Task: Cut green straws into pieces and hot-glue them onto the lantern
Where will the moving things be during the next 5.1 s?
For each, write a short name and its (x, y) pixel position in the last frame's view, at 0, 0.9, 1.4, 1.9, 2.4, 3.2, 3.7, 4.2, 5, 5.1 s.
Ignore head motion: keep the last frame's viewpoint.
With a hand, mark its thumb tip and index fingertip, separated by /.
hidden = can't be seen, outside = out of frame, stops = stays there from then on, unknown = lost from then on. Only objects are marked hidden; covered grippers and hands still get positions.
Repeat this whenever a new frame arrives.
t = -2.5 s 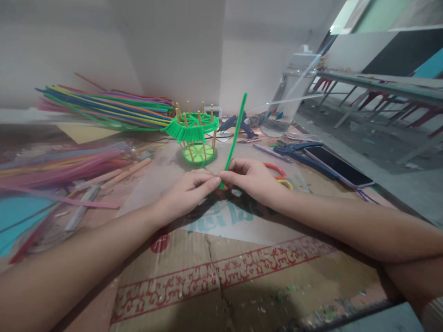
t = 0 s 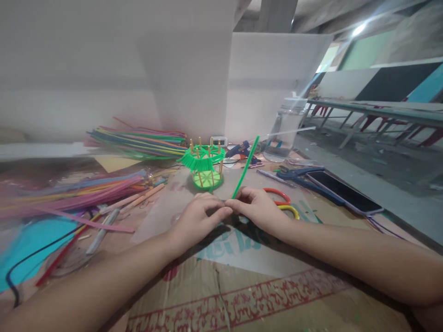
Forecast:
long green straw: (246, 169) (243, 174) (243, 171) (237, 167) (238, 172) (243, 167) (236, 165) (233, 165) (219, 160) (221, 160)
scissors with red and yellow handles: (277, 203) (277, 203) (277, 203) (277, 203) (277, 203) (277, 203) (277, 203) (257, 207) (276, 187) (273, 189)
short green straw pieces: hidden (226, 210) (226, 206) (227, 202) (227, 208) (227, 205) (225, 198) (223, 197) (216, 189) (217, 190)
left hand: (232, 210)/(229, 219) (226, 200)/(226, 219) (230, 209)/(229, 221) (227, 207)/(228, 219) (231, 214)/(230, 217) (232, 212)/(230, 213) (226, 205)/(223, 216) (226, 203)/(221, 215) (218, 194)/(219, 204) (219, 196)/(220, 207)
right hand: (225, 202)/(232, 207) (225, 202)/(232, 207) (223, 203)/(233, 208) (226, 199)/(230, 205) (225, 199)/(232, 206) (226, 198)/(234, 206) (230, 200)/(229, 196) (267, 211)/(245, 202) (274, 200)/(267, 190) (271, 203)/(266, 193)

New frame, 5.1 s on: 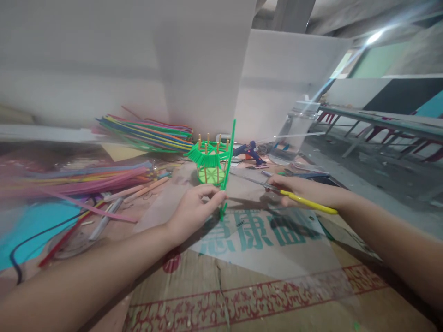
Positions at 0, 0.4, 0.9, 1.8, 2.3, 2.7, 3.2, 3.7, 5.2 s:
long green straw: (230, 158) (241, 160) (243, 160) (229, 162) (229, 162) (241, 191) (247, 171) (236, 177) (245, 172)
scissors with red and yellow handles: (280, 191) (273, 204) (271, 205) (271, 203) (258, 210) stops
short green straw pieces: (223, 187) (228, 194) (229, 196) (230, 196) (226, 192) (224, 188) (225, 189) (228, 191) (231, 197)
left hand: (225, 193)/(224, 204) (228, 201)/(228, 207) (230, 202)/(230, 207) (231, 202)/(227, 212) (229, 198)/(224, 208) (228, 194)/(227, 204) (227, 194)/(225, 199) (229, 196)/(227, 201) (232, 200)/(230, 207)
right hand: (276, 205)/(271, 195) (267, 221)/(263, 208) (265, 222)/(261, 209) (263, 216)/(262, 210) (263, 216)/(244, 204) (248, 191)/(239, 188) (243, 181)/(241, 181) (230, 190)/(227, 187) (232, 184)/(238, 192)

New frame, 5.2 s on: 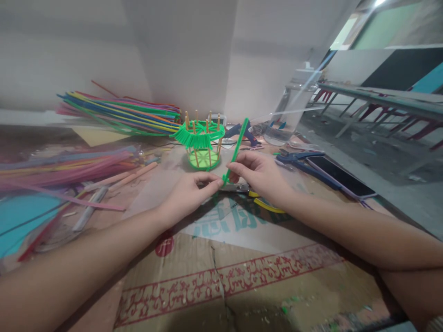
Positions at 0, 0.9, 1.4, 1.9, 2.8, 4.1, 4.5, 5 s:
long green straw: (237, 149) (233, 152) (227, 147) (225, 147) (231, 150) (216, 144) (229, 146) (229, 145)
scissors with red and yellow handles: (251, 193) (251, 193) (251, 193) (251, 193) (251, 193) (275, 174) (267, 184) (267, 186)
short green straw pieces: (224, 179) (225, 179) (222, 176) (221, 174) hidden (215, 170) (221, 176) (223, 178)
left hand: (225, 182)/(224, 189) (226, 184)/(226, 191) (224, 180)/(223, 188) (224, 180)/(223, 188) (226, 185)/(223, 191) (221, 175)/(216, 182) (224, 183)/(220, 186) (225, 185)/(224, 187)
right hand: (224, 165)/(231, 173) (224, 168)/(229, 173) (220, 187)/(221, 175) (220, 187)/(226, 180) (219, 176)/(227, 183) (271, 190)/(264, 173) (262, 204)/(255, 185) (261, 205)/(255, 189)

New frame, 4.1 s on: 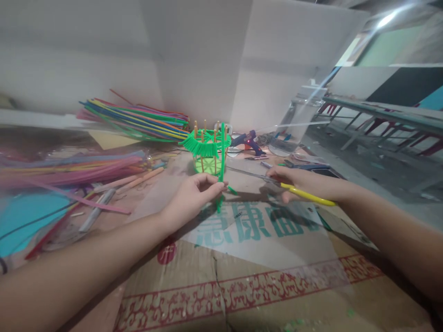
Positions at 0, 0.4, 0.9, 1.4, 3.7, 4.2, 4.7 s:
long green straw: (223, 153) (235, 155) (236, 155) (234, 155) (243, 181) (243, 181) (239, 180)
scissors with red and yellow handles: (280, 185) (271, 196) (271, 197) (272, 197) (253, 204) stops
short green straw pieces: (221, 179) (226, 185) (228, 187) (227, 187) (219, 176) stops
left hand: (227, 184)/(221, 190) (229, 192)/(225, 195) (230, 194)/(228, 196) (231, 193)/(228, 197) (223, 182)/(218, 190) stops
right hand: (276, 202)/(268, 184) (267, 215)/(259, 195) (266, 217)/(260, 199) (268, 215)/(260, 200) unknown

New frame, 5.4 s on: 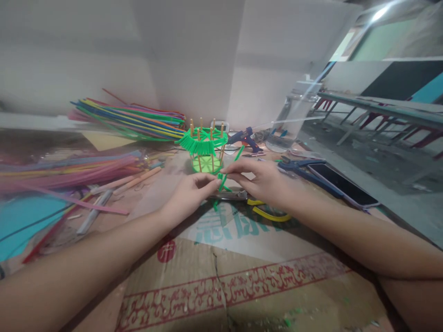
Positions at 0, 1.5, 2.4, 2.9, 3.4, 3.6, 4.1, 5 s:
short green straw pieces: (220, 177) (216, 177) (225, 187) (224, 189) (224, 187) hidden hidden (224, 188)
left hand: (224, 182)/(220, 189) (220, 179)/(217, 180) (228, 192)/(224, 193) (228, 195)/(220, 194) (229, 193)/(224, 195) (227, 188)/(225, 193) (228, 191)/(222, 201) (226, 187)/(224, 197)
right hand: (232, 175)/(226, 174) (223, 177)/(228, 181) (221, 177)/(228, 182) (221, 180)/(226, 183) (222, 179)/(229, 183) (221, 179)/(228, 185) (219, 183)/(227, 189) (221, 180)/(227, 183)

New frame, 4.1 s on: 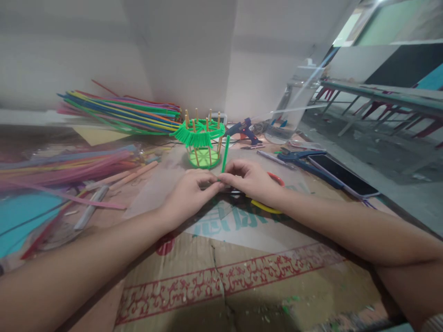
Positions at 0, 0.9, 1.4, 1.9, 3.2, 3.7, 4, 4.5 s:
scissors with red and yellow handles: (251, 197) (251, 197) (251, 197) (249, 191) (265, 183) (264, 185) (264, 185) (265, 179)
right hand: (217, 176)/(225, 182) (218, 173)/(225, 176) (224, 175)/(225, 176) (265, 195)/(239, 186) (264, 199)/(255, 185) (261, 201)/(255, 188) (260, 199)/(255, 189) (260, 194)/(256, 185)

